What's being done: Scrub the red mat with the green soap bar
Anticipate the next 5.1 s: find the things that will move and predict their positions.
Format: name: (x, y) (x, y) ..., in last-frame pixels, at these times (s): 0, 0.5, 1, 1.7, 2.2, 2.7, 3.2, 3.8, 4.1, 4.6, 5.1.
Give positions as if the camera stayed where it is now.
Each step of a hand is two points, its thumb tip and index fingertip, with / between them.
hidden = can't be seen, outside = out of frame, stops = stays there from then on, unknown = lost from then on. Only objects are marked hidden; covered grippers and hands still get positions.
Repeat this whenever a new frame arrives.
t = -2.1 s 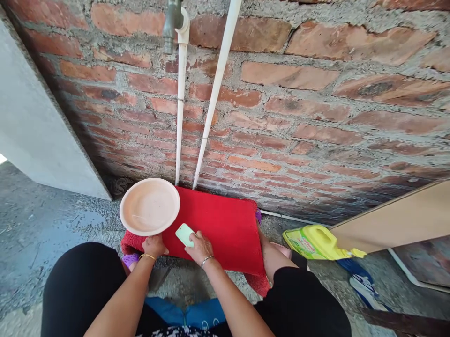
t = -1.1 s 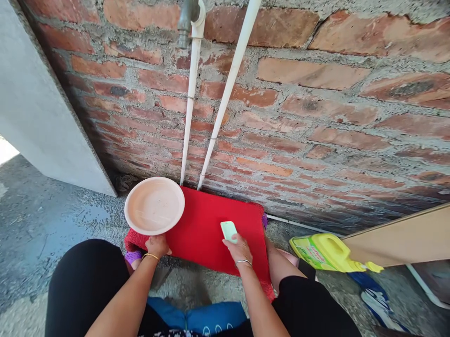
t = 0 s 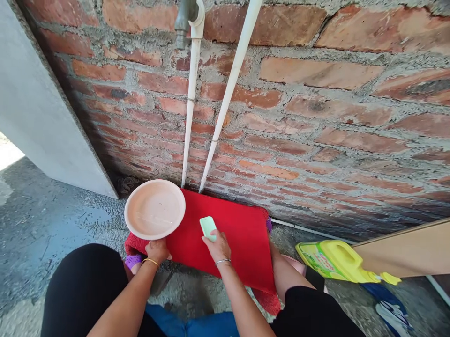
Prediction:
green soap bar: (209, 227) (243, 232) (189, 223) (209, 221) (220, 218) (211, 216) (241, 222) (193, 204) (243, 215) (196, 201) (239, 205)
right hand: (205, 237)/(209, 235) (232, 235)/(237, 236) (187, 234)/(191, 228) (205, 229)/(209, 227) (216, 225)/(222, 225) (208, 223)/(213, 222) (235, 226)/(241, 228) (192, 212)/(195, 209) (236, 218)/(242, 220) (194, 208)/(198, 205) (234, 211)/(239, 211)

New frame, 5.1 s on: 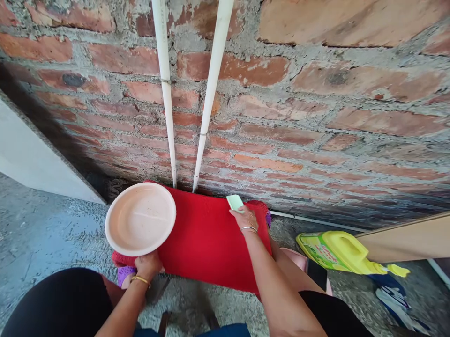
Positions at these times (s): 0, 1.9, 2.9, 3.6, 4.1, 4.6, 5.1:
green soap bar: (236, 204) (205, 223) (236, 234) (209, 230) (201, 235) (191, 239) (159, 264)
right hand: (231, 211)/(237, 210) (202, 234)/(207, 231) (224, 242)/(229, 240) (207, 242)/(212, 239) unknown

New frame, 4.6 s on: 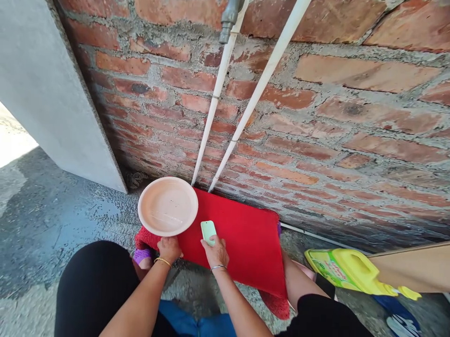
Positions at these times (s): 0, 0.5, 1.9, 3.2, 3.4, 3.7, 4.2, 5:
green soap bar: (209, 232) (180, 248) (215, 234) (248, 244) (224, 240) (211, 242) (203, 250) (234, 249)
right hand: (203, 240)/(209, 240) (180, 262)/(184, 257) (210, 241)/(215, 242) (237, 246)/(241, 251) (219, 249)/(224, 250) (208, 252)/(213, 252) (205, 259)/(207, 259) (236, 257)/(240, 256)

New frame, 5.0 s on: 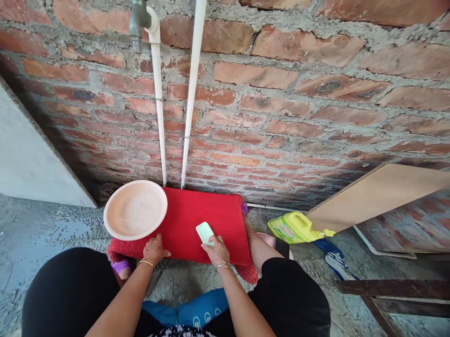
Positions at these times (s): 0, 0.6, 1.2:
green soap bar: (205, 234) (219, 233) (219, 233)

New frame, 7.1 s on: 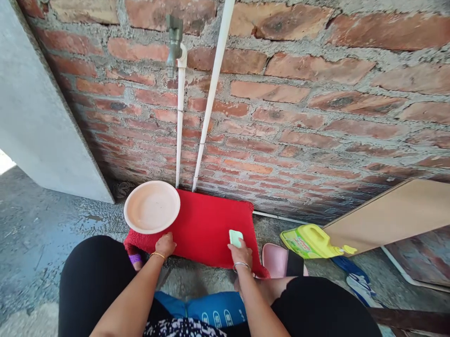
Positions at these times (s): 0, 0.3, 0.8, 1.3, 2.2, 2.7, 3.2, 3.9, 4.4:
green soap bar: (236, 239) (199, 238) (209, 243) (182, 229) (242, 239) (204, 230) (241, 240) (246, 241) (222, 227)
left hand: (172, 244)/(172, 239) (160, 241)/(163, 240) (161, 241)/(163, 240) (159, 240)/(160, 237) (166, 240)/(168, 239) (177, 245)/(178, 243) (187, 246)/(188, 245) (182, 236)/(181, 235) (182, 239)/(171, 233)
right hand: (228, 243)/(236, 239) (194, 248)/(201, 236) (206, 255)/(211, 247) (178, 239)/(184, 232) (234, 240)/(240, 244) (206, 230)/(210, 230) (235, 248)/(240, 244) (240, 247)/(244, 242) (223, 240)/(223, 230)

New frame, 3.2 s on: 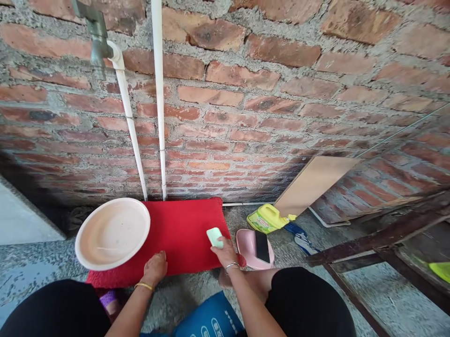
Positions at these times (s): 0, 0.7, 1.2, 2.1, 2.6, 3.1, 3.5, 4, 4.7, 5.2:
green soap bar: (215, 238) (219, 237) (196, 230) (163, 225) (226, 219) (161, 214) (216, 209) (161, 209) (197, 211) (186, 216)
left hand: (163, 263)/(164, 261) (156, 254)/(155, 254) (157, 258)/(143, 255) (158, 261)/(148, 254) unknown
right hand: (211, 247)/(214, 241) (215, 245)/(218, 239) (200, 243)/(198, 232) (165, 235)/(164, 226) (222, 224)/(225, 222) (163, 224)/(162, 216) (213, 213)/(216, 211) (164, 218)/(163, 211) (195, 219)/(197, 213) (187, 226)/(187, 219)

